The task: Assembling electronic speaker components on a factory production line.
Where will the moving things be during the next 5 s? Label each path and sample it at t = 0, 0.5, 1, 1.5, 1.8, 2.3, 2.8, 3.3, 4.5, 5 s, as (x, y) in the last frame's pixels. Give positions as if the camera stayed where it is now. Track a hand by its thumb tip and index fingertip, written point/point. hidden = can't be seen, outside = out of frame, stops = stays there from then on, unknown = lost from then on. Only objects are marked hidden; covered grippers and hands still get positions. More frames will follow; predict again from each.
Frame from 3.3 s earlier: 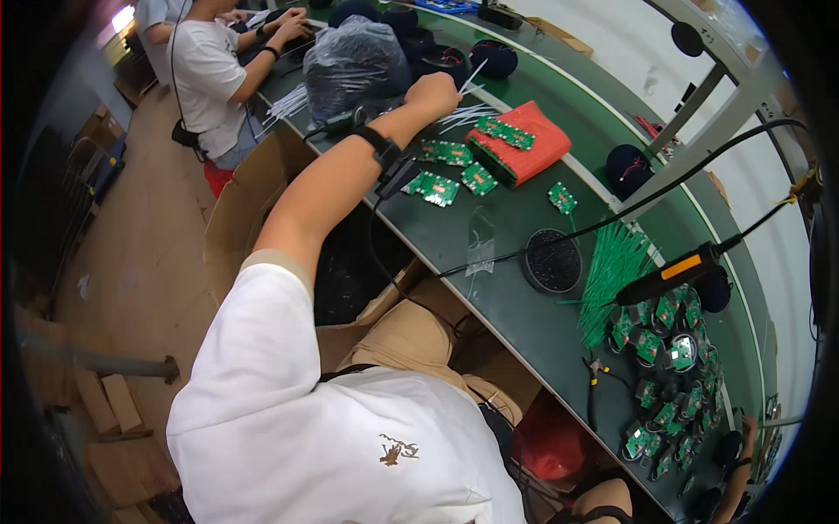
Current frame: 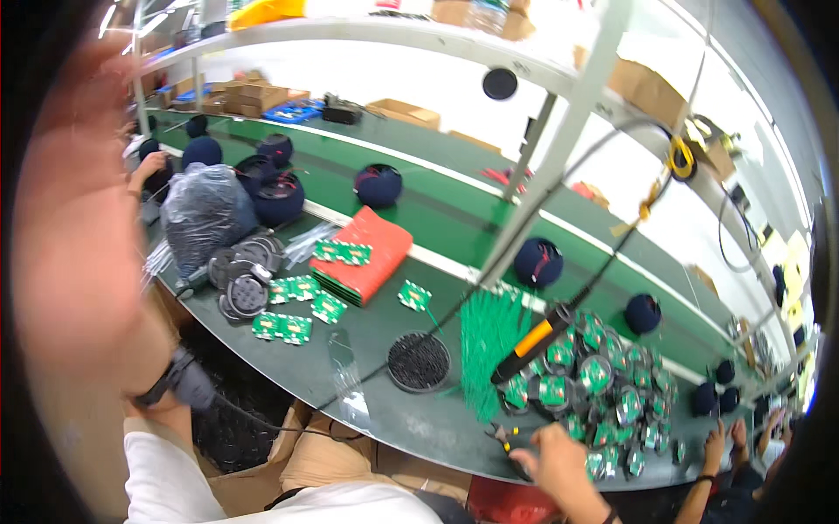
pliers with black and yellow handles: (507, 439) (594, 398) (606, 285) (524, 223) (487, 211) (480, 212) (483, 212) (492, 214) (545, 400) hidden
white zip tie: hidden (422, 171) (433, 179) (462, 158) (463, 162) (476, 168) (479, 168) (483, 168) hidden hidden
navy round speaker with black cap: (275, 148) (275, 148) (275, 148) (275, 148) (275, 148) (275, 148) (275, 148) (275, 148) (275, 148) (332, 163)
left hand: (207, 85)/(242, 44) (396, 180)/(399, 177) (419, 191)/(414, 185) (453, 177)/(449, 179) (453, 182)/(456, 184) (465, 185)/(468, 190) (469, 185)/(472, 190) (476, 185)/(478, 189) (313, 223)/(314, 224) (329, 176)/(328, 172)
right hand: (518, 459)/(542, 446) (608, 410)/(592, 397) (599, 302)/(599, 303) (520, 231)/(521, 220) (487, 219)/(489, 208) (480, 219)/(479, 206) (481, 219)/(482, 207) (487, 218)/(493, 212) (532, 410)/(535, 404) (496, 440)/(506, 431)

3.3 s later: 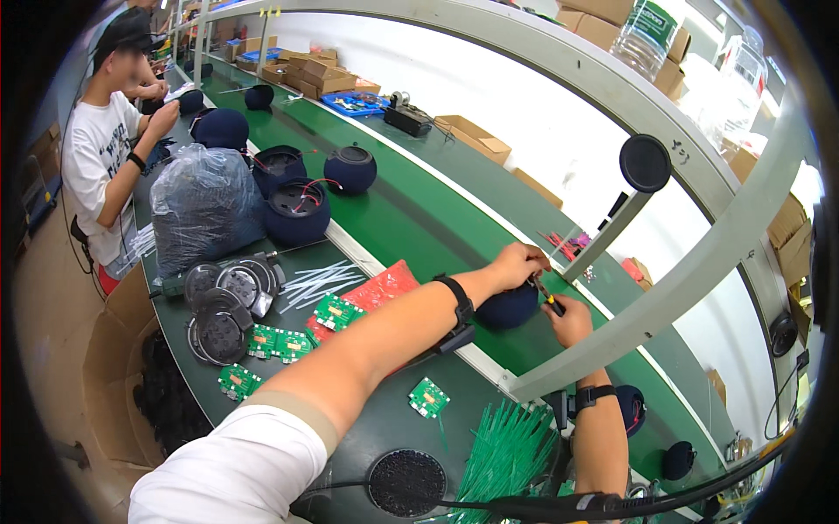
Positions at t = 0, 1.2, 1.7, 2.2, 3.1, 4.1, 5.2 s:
pliers with black and yellow handles: (551, 300) outside hidden hidden hidden hidden hidden
navy round speaker with black cap: (350, 170) (350, 170) (374, 185) (383, 195) (395, 212) (417, 220) (428, 199)
left hand: (545, 264)/(546, 270) (330, 257)/(332, 255) (369, 197)/(370, 190) (406, 218)/(407, 199) (378, 215)/(391, 188) (404, 233)/(416, 195) (408, 173)/(428, 195)
right hand: (545, 308)/(554, 300) outside outside outside outside stops

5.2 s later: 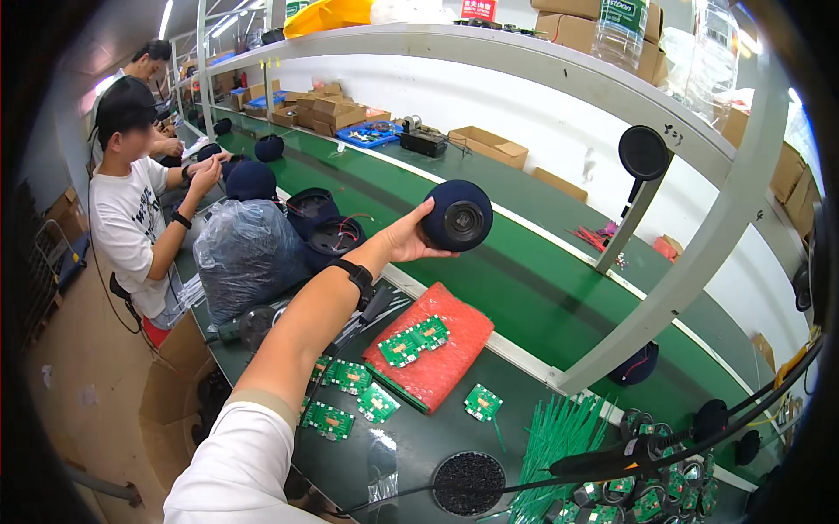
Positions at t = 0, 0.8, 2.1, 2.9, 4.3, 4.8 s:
navy round speaker with black cap: (456, 216) (482, 232) (501, 247) (495, 240) (465, 242) hidden
left hand: (433, 194)/(455, 211) (464, 263)/(470, 202) (476, 276)/(486, 210) (453, 262)/(467, 201) (454, 275)/(460, 208) unknown

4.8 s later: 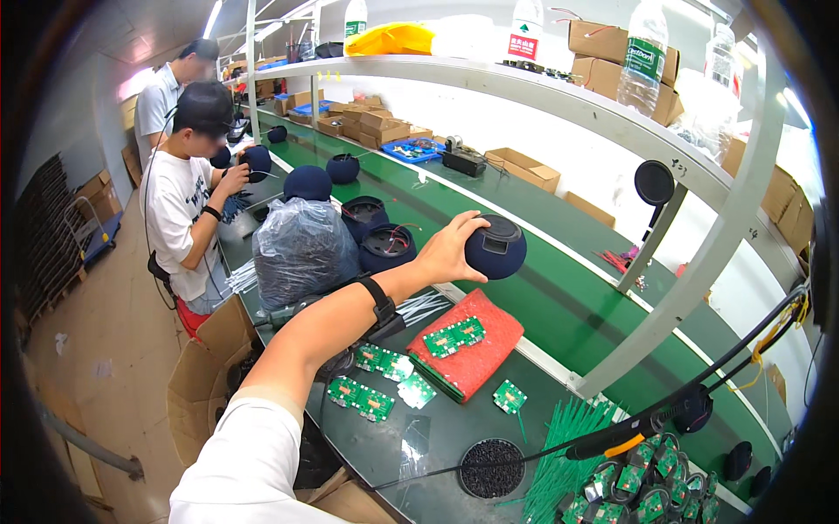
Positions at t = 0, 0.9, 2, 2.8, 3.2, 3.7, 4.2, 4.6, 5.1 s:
navy round speaker with black cap: hidden hidden (500, 254) (514, 295) stops
green circuit board: (416, 390) (416, 390) (416, 390) (416, 390) (416, 390) (416, 390) (416, 390) (429, 386) (423, 422)
right hand: outside outside outside outside outside outside outside outside (462, 517)/(479, 503)

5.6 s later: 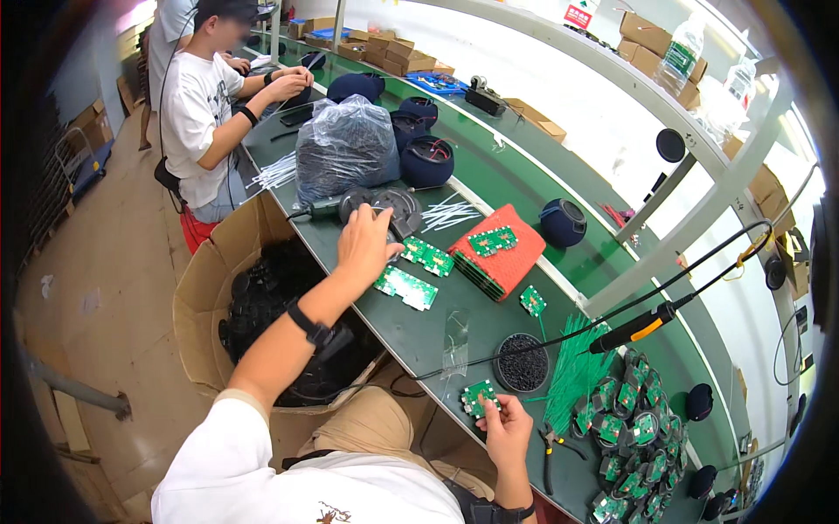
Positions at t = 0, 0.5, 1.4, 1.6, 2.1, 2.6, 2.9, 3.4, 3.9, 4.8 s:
green circuit board: (478, 398) (489, 400) (518, 415) (517, 416) (515, 417) (515, 418) (514, 417) (514, 416) (519, 415) (507, 407)
round black plastic cover: (371, 220) (436, 323) (483, 402) (482, 402) (482, 403) (483, 404) (485, 405) (485, 407) (490, 410) (490, 403)
left hand: (397, 246)/(389, 221) (449, 312)/(448, 291) (470, 392)/(490, 369) (466, 389)/(488, 368) (464, 390)/(487, 371) (464, 388)/(482, 370) (465, 390)/(489, 369) (462, 393)/(492, 377) (460, 413)/(481, 387) (474, 420)/(493, 383)
right hand: (488, 402)/(487, 401) (496, 403)/(494, 400) (531, 418)/(523, 418) (530, 420)/(523, 418) (532, 422)/(520, 417) (532, 422)/(520, 418) (531, 421)/(519, 416) (531, 421)/(518, 416) (532, 420)/(523, 414) (518, 411)/(524, 401)

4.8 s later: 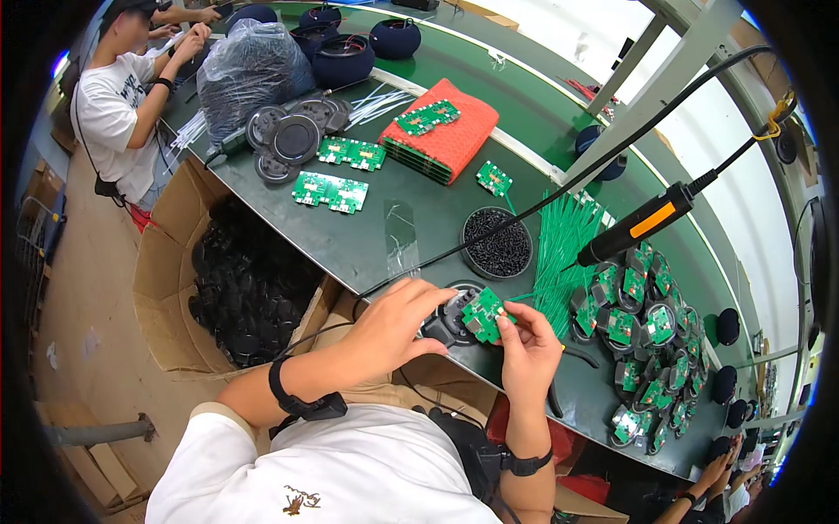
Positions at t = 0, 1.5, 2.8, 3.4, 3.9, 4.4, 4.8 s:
green circuit board: (484, 316) (478, 342) (469, 348) (467, 345) (466, 333) (457, 341) (454, 340)
round black plastic cover: (455, 314) (475, 350) (468, 357) (465, 353) (466, 326) (458, 333) (455, 333)
left hand: (444, 338)/(456, 288) (455, 351)/(467, 328) (453, 354)/(469, 335) (456, 361)/(462, 339) (444, 383)/(458, 344) (438, 390)/(452, 347) (439, 388)/(450, 345)
right hand: (499, 319)/(504, 305) (479, 357)/(486, 336) (474, 362)/(478, 342) (480, 359)/(478, 336) (485, 348)/(500, 331) (468, 351)/(489, 335) (467, 352)/(483, 339)

